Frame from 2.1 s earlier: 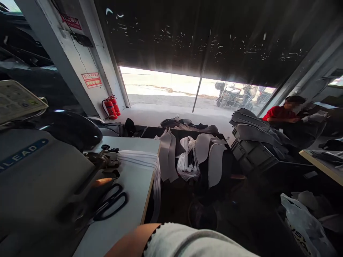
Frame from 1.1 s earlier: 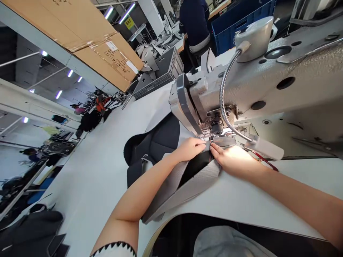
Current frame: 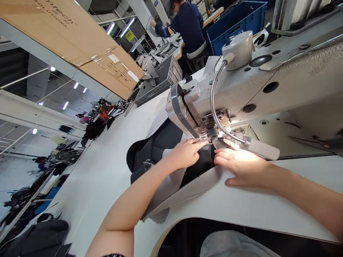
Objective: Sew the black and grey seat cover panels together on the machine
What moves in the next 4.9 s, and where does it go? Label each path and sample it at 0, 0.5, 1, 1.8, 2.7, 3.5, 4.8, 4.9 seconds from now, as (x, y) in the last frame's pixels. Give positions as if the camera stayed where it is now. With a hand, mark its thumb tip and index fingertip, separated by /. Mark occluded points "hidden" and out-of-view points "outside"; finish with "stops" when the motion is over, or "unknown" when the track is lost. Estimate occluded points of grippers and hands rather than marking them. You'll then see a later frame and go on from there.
left hand: (196, 150)/(205, 143) (204, 159)/(208, 156) (207, 160)/(211, 148) (202, 155)/(204, 148) (208, 157)/(211, 156) (204, 155)/(206, 151) (211, 158)/(212, 151) (210, 159)/(211, 154)
right hand: (222, 177)/(217, 167) (209, 178)/(207, 178) (215, 177)/(209, 169) (213, 175)/(203, 169) (214, 183)/(204, 171) (211, 182)/(204, 176) (222, 173)/(209, 170) (221, 172)/(207, 169)

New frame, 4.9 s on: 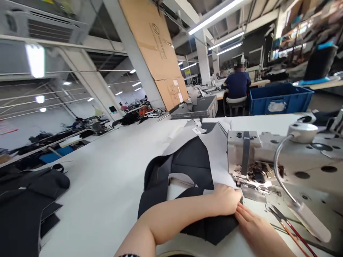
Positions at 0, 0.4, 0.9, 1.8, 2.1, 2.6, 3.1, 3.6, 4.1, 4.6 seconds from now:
black and grey seat cover: (190, 178) (191, 181) (185, 192) (189, 188) (188, 191) (189, 189) (190, 181) (194, 178) (195, 173) (196, 171)
left hand: (235, 201)/(236, 196) (209, 211)/(199, 197) (191, 228)/(191, 222) (224, 199)/(230, 191) (227, 217)/(232, 220) (223, 220)/(236, 220) (223, 196)/(236, 197) (231, 211)/(235, 214) (228, 194)/(233, 198) (230, 190)/(231, 193)
right hand: (242, 222)/(226, 209) (238, 219)/(227, 201) (223, 240)/(198, 221) (220, 256)/(211, 235) outside/(211, 234) outside/(210, 239) (228, 245)/(216, 221) (231, 243)/(222, 228) (234, 233)/(224, 215) (244, 218)/(235, 209)

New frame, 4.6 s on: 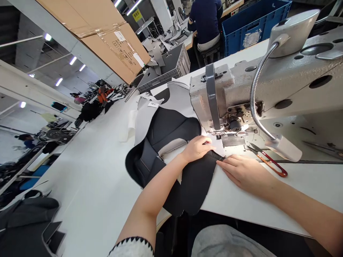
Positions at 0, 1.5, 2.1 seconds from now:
black and grey seat cover: (174, 143) (168, 130) (167, 132)
left hand: (212, 147)/(215, 149) (211, 132)/(211, 134) (210, 132)/(212, 135)
right hand: (228, 166)/(219, 162) (226, 158)/(221, 151) (226, 158)/(221, 151)

